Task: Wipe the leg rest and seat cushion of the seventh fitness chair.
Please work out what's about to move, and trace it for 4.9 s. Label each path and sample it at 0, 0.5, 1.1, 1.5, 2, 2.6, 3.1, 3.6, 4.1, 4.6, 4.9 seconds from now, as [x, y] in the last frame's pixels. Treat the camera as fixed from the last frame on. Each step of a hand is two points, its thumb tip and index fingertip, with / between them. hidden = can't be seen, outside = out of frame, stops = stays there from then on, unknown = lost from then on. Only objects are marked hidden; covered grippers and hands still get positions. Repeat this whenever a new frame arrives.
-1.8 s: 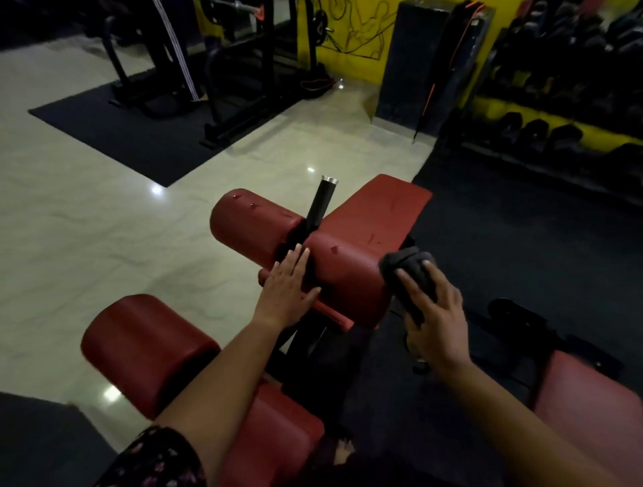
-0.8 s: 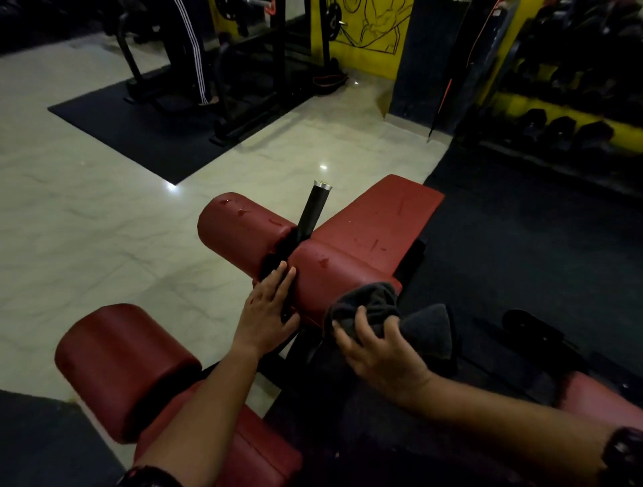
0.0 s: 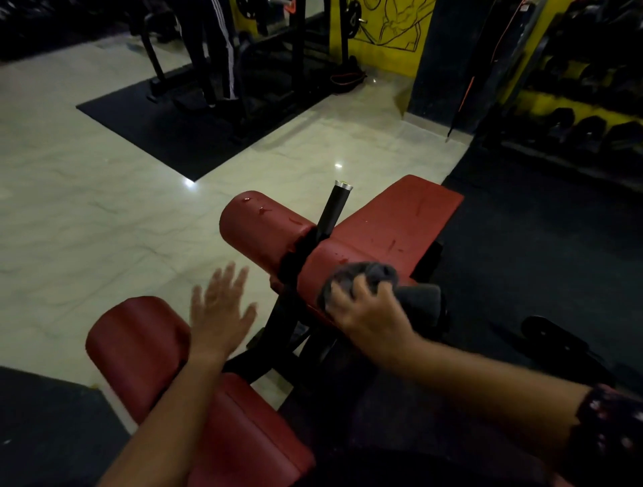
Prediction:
dark gray and yellow cleaning cloth: [374, 286] [357, 288] [361, 261] [336, 267] [382, 263] [331, 309] [381, 360] [400, 383] [451, 355] [423, 273] [401, 251]
left hand: [249, 306]/[236, 272] [198, 325]/[168, 304] [196, 326]/[172, 308] [192, 327]/[173, 311] [193, 327]/[178, 313] [191, 328]/[180, 317] [191, 334]/[187, 322] [346, 335]/[346, 291] [374, 306]/[373, 267] [373, 298]/[371, 273] [375, 285]/[365, 264]
right hand: [352, 311]/[334, 291] [313, 319]/[306, 299] [308, 271]/[299, 253] [295, 299]/[286, 292] [382, 255]/[358, 239] [314, 343]/[310, 338] [388, 378]/[363, 359] [400, 377]/[415, 331] [451, 342]/[452, 306] [421, 267]/[396, 246] [402, 248]/[372, 249]

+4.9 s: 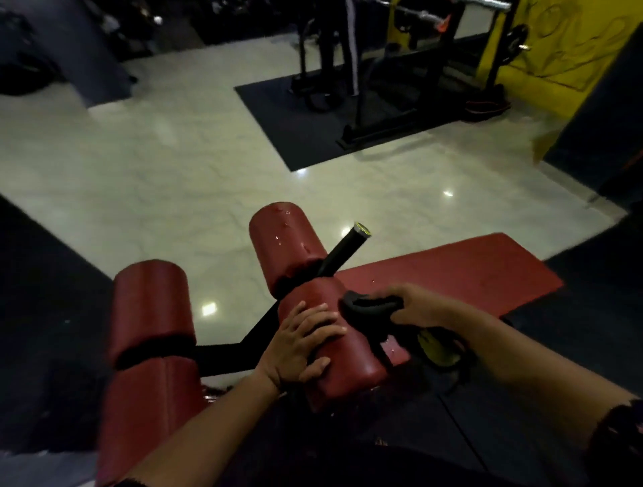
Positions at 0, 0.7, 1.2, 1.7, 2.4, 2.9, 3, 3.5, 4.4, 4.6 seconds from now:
dark gray and yellow cleaning cloth: [394, 321] [299, 248] [304, 241] [322, 241] [308, 223] [292, 208] [303, 233] [280, 189] [260, 229] [259, 256]
left hand: [335, 347]/[344, 319] [342, 299]/[304, 272] [339, 296]/[302, 270] [337, 285]/[294, 272] [341, 277]/[296, 272] [336, 283]/[296, 275] [336, 283]/[295, 276] [352, 300]/[304, 273] [351, 301]/[293, 286] [351, 300]/[292, 285]
right hand: [397, 319]/[363, 305] [301, 247]/[278, 267] [318, 231]/[284, 243] [340, 246]/[319, 246] [317, 228]/[302, 243] [292, 230]/[272, 243] [304, 249]/[289, 269] [266, 212]/[255, 215] [263, 280]/[254, 283] [271, 292]/[261, 309]

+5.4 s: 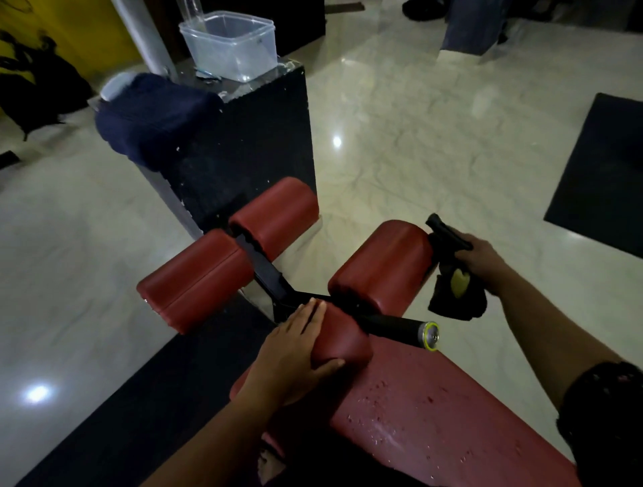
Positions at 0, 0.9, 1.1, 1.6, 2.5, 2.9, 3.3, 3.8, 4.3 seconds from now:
dark gray and yellow cleaning cloth: [452, 271] [410, 371] [429, 402] [481, 327] [325, 252] [386, 216] [433, 232] [423, 317] [395, 379]
left hand: [344, 358]/[321, 295] [344, 357]/[324, 297] [345, 357]/[324, 296] [347, 359]/[323, 298] [330, 352]/[318, 304] [327, 346]/[320, 304] [331, 348]/[321, 307] [333, 350]/[322, 312] [331, 349]/[327, 316]
right hand: [461, 262]/[444, 240] [408, 345]/[400, 330] [424, 364]/[411, 335] [464, 302]/[440, 263] [316, 277]/[300, 286] [390, 223]/[361, 230] [437, 230]/[410, 218] [421, 292]/[418, 295] [399, 343]/[394, 335]

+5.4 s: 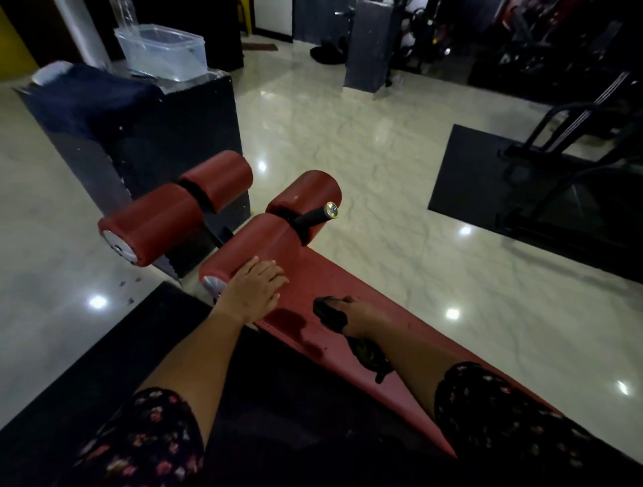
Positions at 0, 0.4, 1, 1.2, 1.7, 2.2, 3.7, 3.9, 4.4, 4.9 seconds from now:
dark gray and yellow cleaning cloth: [350, 331] [382, 340] [375, 333] [349, 322] [296, 298] [270, 338] [286, 335] [304, 306] [346, 278] [297, 342]
left hand: [272, 303]/[280, 286] [298, 328]/[307, 307] [283, 278]/[275, 251] [289, 268]/[288, 239] [287, 265]/[289, 236] [289, 265]/[293, 234] [287, 264]/[289, 236] stops
right hand: [330, 324]/[325, 302] [370, 332]/[360, 309] [377, 335]/[356, 316] [357, 326]/[329, 317] [267, 320]/[255, 300] [259, 314]/[256, 303] [294, 345]/[272, 336] [321, 309]/[296, 305] [339, 268]/[344, 264] [298, 356]/[290, 326]

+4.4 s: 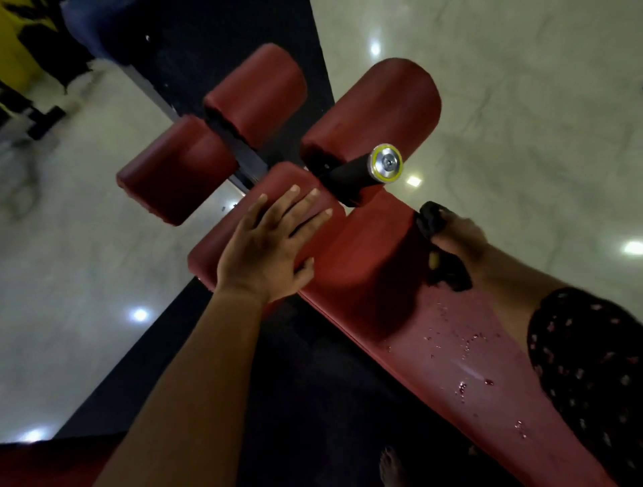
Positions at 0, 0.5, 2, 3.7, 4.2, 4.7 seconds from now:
dark gray and yellow cleaning cloth: [438, 246] [347, 338] [386, 365] [542, 303] [433, 405] [447, 393]
right hand: [428, 230]/[439, 221] [344, 359]/[341, 314] [401, 380]/[366, 359] [535, 289]/[542, 262] [424, 435]/[413, 379] [440, 416]/[429, 376]

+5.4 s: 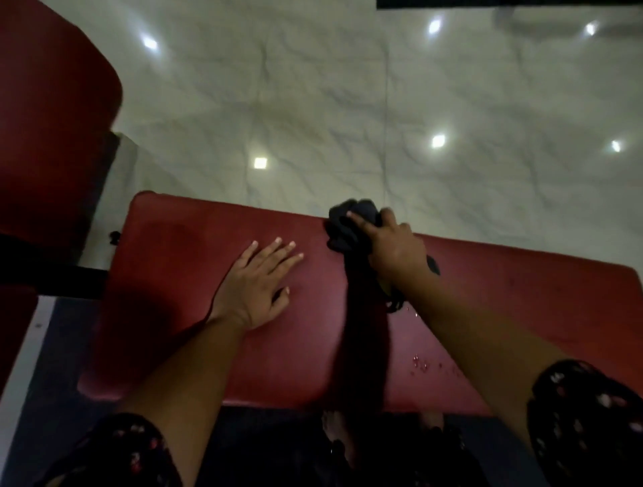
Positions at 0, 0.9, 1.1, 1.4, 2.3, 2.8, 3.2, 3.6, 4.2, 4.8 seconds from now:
dark gray and yellow cleaning cloth: [360, 233] [377, 410] [386, 353] [393, 239] [424, 415] [423, 286] [429, 248] [457, 375] [455, 308] [475, 312]
left hand: [284, 290]/[297, 256] [293, 287]/[296, 257] [323, 280]/[325, 253] [333, 282]/[336, 246] [377, 273]/[369, 246] [376, 276]/[374, 250] [378, 277]/[374, 249] [377, 277]/[376, 249] [379, 278]/[375, 250] [389, 281]/[386, 250]
right hand: [367, 244]/[349, 211] [371, 445]/[384, 389] [392, 368]/[397, 319] [401, 249]/[392, 217] [425, 466]/[428, 395] [435, 295]/[428, 261] [442, 242]/[442, 216] [459, 411]/[463, 355] [469, 317]/[469, 279] [480, 327]/[484, 291]

